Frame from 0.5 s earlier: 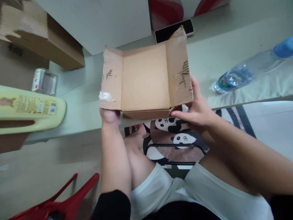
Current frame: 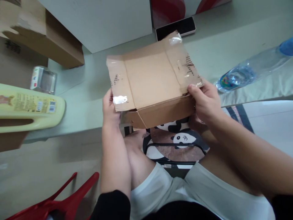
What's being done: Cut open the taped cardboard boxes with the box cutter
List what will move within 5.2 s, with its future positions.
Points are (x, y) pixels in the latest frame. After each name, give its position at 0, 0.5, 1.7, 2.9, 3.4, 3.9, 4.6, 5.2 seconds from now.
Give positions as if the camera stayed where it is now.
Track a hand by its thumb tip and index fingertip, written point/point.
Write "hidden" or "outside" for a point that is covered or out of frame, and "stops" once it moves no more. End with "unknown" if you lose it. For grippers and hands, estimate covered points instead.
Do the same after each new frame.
small taped cardboard box: (153, 82) (141, 82) (159, 95) hidden hidden outside outside hidden
taped cardboard box with torn flaps: (51, 35) (51, 35) (51, 35) (51, 35) (51, 35) (51, 35) (51, 35) (49, 41)
left hand: (122, 92)/(120, 92) (103, 92)/(111, 97) (130, 95)/(128, 91) (90, 89)/(99, 91) (92, 83)/(103, 89) (92, 83)/(102, 89) (75, 90)/(85, 96) (72, 101)/(74, 103)
right hand: (188, 84)/(183, 87) (188, 89)/(186, 96) (204, 75)/(206, 87) unknown

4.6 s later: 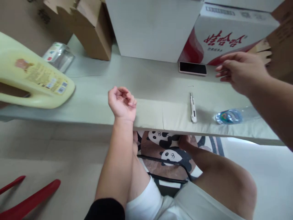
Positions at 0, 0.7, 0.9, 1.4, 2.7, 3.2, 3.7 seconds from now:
taped cardboard box with torn flaps: (89, 29) (86, 34) (104, 48) (159, 118) (170, 111) (177, 112) (184, 112)
left hand: (114, 85)/(125, 93) (102, 92)/(109, 95) (80, 102)/(92, 100) (107, 88)/(125, 89) (141, 83)/(155, 81) (164, 95)/(166, 83) (160, 103)/(165, 87)
right hand: (220, 68)/(216, 63) (86, 45)/(83, 38) (116, 62)/(106, 52) unknown

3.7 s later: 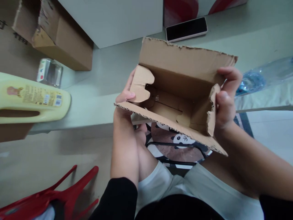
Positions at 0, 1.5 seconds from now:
taped cardboard box with torn flaps: (176, 95) (182, 95)
left hand: (135, 94)/(139, 71) (139, 87)/(142, 83)
right hand: (215, 101)/(216, 73) (209, 110)/(221, 90)

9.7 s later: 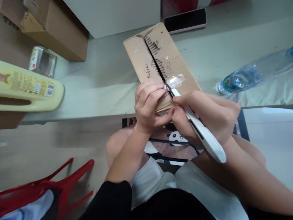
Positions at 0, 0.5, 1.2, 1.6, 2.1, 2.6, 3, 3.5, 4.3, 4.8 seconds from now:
white box cutter: (197, 125) (200, 125) (204, 123) (216, 125) (216, 124) (188, 82) hidden hidden hidden hidden
taped cardboard box with torn flaps: (161, 66) (159, 66) (159, 66) (157, 66) (148, 69) (152, 62) (154, 57) (163, 67) (152, 66) (160, 76)
left hand: (171, 107)/(167, 93) (169, 106)/(168, 94) (171, 105)/(167, 94) (173, 110)/(166, 94) (138, 99)/(133, 75) unknown
right hand: (181, 106)/(182, 120) (182, 104)/(183, 119) (182, 103)/(183, 115) (187, 106)/(181, 108) (193, 118)/(180, 109) (183, 97)/(184, 77) (182, 91)/(179, 74) (191, 86)/(215, 47) (189, 85)/(192, 63) (211, 77)/(202, 77)

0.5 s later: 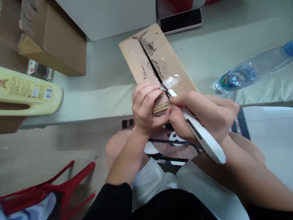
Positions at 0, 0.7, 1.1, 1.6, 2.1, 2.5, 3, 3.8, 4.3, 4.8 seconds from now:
white box cutter: (196, 125) (200, 123) (211, 125) (210, 124) (185, 82) hidden hidden hidden hidden (178, 84)
taped cardboard box with torn flaps: (157, 67) (157, 67) (155, 67) (146, 70) (149, 63) (151, 58) (161, 68) (149, 67) (158, 76) (138, 80)
left hand: (166, 106)/(165, 95) (168, 106)/(164, 95) (170, 111)/(163, 95) (135, 101)/(130, 77) unknown
right hand: (178, 105)/(179, 120) (178, 103)/(180, 116) (183, 106)/(177, 109) (188, 119)/(175, 110) (181, 97)/(181, 77) (179, 92)/(176, 74) (188, 86)/(210, 47) (186, 85)/(188, 64) (206, 77)/(198, 77) (192, 81)/(199, 59)

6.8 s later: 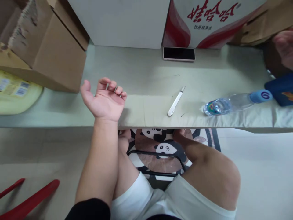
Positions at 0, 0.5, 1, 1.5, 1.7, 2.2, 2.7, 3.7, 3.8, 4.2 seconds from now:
cardboard box with notched flaps: (46, 49) (46, 49) (46, 49) (59, 49) (94, 59) (159, 92) (141, 97) (138, 108) (141, 105) (138, 110)
left hand: (82, 77)/(107, 84) (73, 85)/(95, 88) (44, 100)/(62, 104) (35, 113)/(46, 117) (20, 120)/(37, 123) (83, 90)/(98, 86) (116, 81)/(123, 70) (80, 90)/(89, 90) (91, 88)/(91, 80) (118, 91)/(120, 76)

